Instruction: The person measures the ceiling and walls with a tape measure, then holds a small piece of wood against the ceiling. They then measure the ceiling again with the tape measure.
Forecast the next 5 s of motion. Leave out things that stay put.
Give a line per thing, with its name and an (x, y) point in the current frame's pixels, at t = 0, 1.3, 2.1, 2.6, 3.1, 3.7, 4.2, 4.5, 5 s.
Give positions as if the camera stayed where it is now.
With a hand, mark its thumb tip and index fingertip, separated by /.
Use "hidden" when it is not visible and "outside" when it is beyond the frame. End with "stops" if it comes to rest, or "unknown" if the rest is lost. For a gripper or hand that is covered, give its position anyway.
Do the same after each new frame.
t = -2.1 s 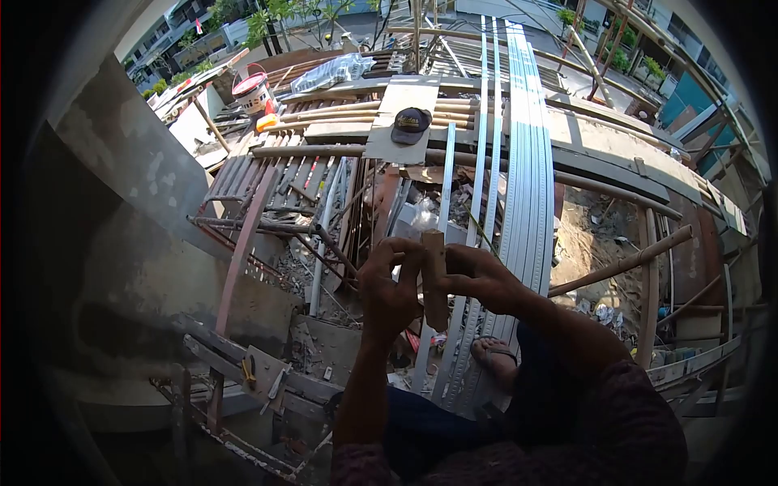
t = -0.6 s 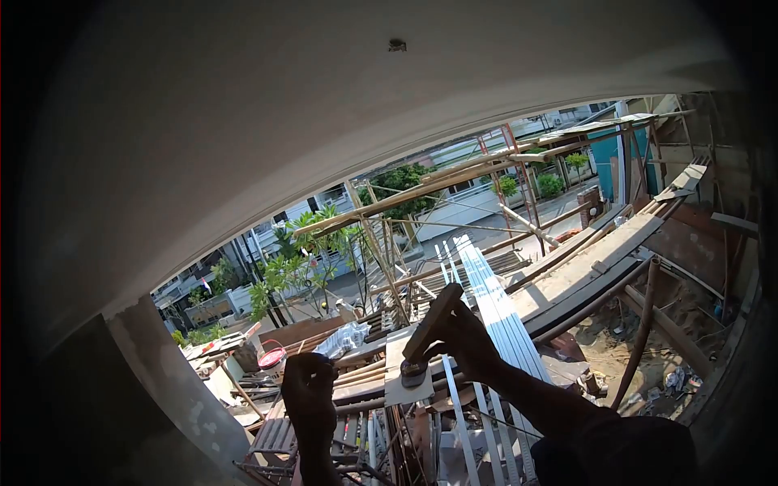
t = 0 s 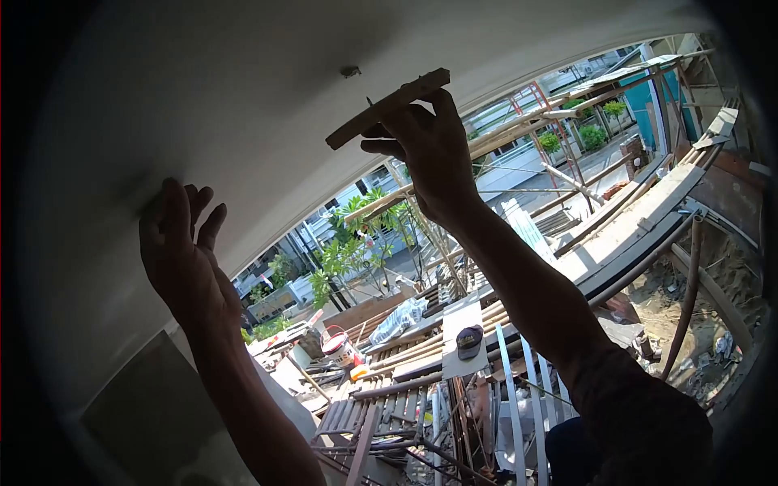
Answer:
small wooden block with nail: (388, 108) (376, 81) (370, 88) (365, 87) (365, 84) (363, 70) (351, 57) (362, 74) (357, 79)
left hand: (172, 180)/(176, 181) (178, 158)/(175, 173) (180, 158)/(182, 173) (185, 149)/(186, 177) stops
right hand: (387, 100)/(398, 90) (364, 85)/(384, 77) (383, 78)/(370, 85) (377, 76)/(363, 88) (362, 77)/(371, 85) (355, 63)/(374, 75) (338, 81)/(378, 57) (363, 62)/(371, 74) (385, 58)/(355, 81)

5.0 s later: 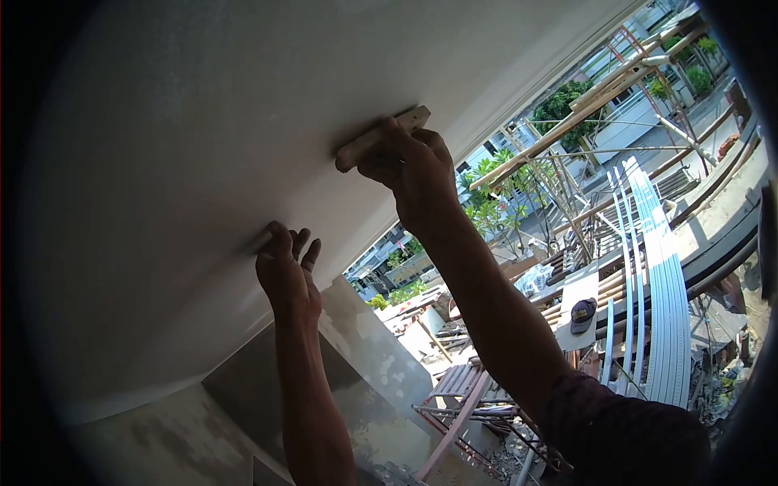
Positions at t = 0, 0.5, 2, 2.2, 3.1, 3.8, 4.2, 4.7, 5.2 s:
small wooden block with nail: (382, 136) (382, 133) (377, 140) (378, 140) (374, 141) (363, 145) (356, 150) (361, 135) (380, 133)
small flat gray piece: (261, 239) (261, 238) hidden hidden (291, 183) hidden hidden hidden (272, 171)
left hand: (278, 219)/(286, 224) (279, 218)/(286, 225) (365, 149)/(347, 148) (365, 149)/(345, 147) (323, 171)/(316, 177) (337, 166)/(334, 179) (339, 167)/(337, 181) (360, 133)/(338, 152) (296, 149)/(298, 165)
right hand: (393, 118)/(387, 130) (383, 116)/(406, 121) (402, 135)/(387, 153) (387, 159)/(417, 136) (350, 161)/(366, 159) (377, 170)/(405, 130) (365, 155)/(363, 139) (362, 151)/(378, 139) (377, 122)/(386, 132)

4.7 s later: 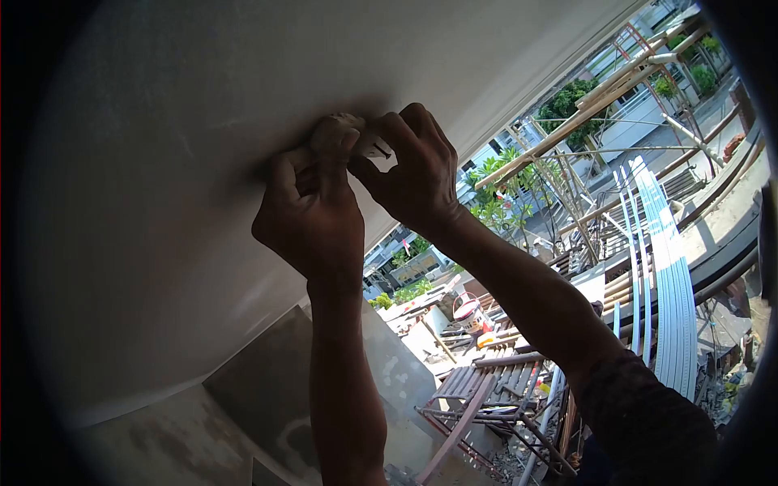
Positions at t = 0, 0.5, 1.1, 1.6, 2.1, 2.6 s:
small wooden block with nail: (350, 134) (373, 130) (373, 132) (350, 130) (371, 127) (373, 132)
small flat gray piece: hidden (245, 177) (223, 331) (286, 360) (324, 355) (436, 419)
left hand: (348, 131)/(324, 153) (269, 152)/(275, 170) (227, 314)/(236, 313) (299, 354)/(299, 352) (338, 354)/(338, 353) (446, 417)/(446, 418)
right hand: (353, 151)/(370, 138) (369, 118)/(381, 130) (366, 116)/(397, 115) (346, 146)/(363, 108) (345, 136)/(392, 107) (351, 132)/(396, 109)

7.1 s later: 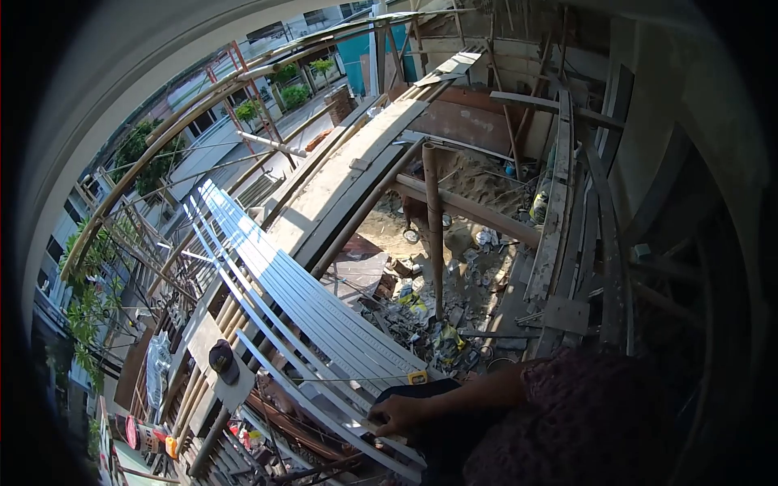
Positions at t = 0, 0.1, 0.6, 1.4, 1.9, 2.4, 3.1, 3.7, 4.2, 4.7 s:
small wooden block with nail: hidden (372, 426) (381, 431) (377, 372) (380, 375) hidden hidden hidden hidden hidden
yellow tape measure: (417, 378) (417, 378) (417, 378) (398, 368) (407, 380) outside outside (186, 420) (159, 468) outside

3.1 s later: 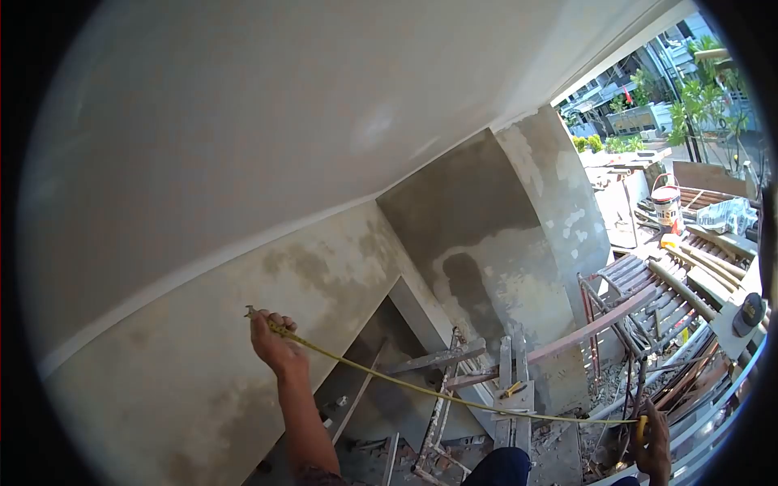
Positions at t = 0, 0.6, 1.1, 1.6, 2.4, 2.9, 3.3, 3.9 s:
yellow tape measure: (642, 429) (727, 334) (683, 291) (657, 299) (649, 304) (642, 309) (638, 314) (628, 322)
left hand: (250, 310)/(264, 314) (154, 307)/(160, 306) (148, 301)/(153, 298) (139, 295)/(146, 293) (133, 295)/(143, 288) stops
right hand: (642, 429)/(652, 401) (711, 347)/(724, 322) (679, 312)/(703, 259) (651, 327)/(689, 261) (647, 337)/(689, 264) (645, 342)/(686, 266) (648, 347)/(690, 268) (628, 356)/(672, 280)

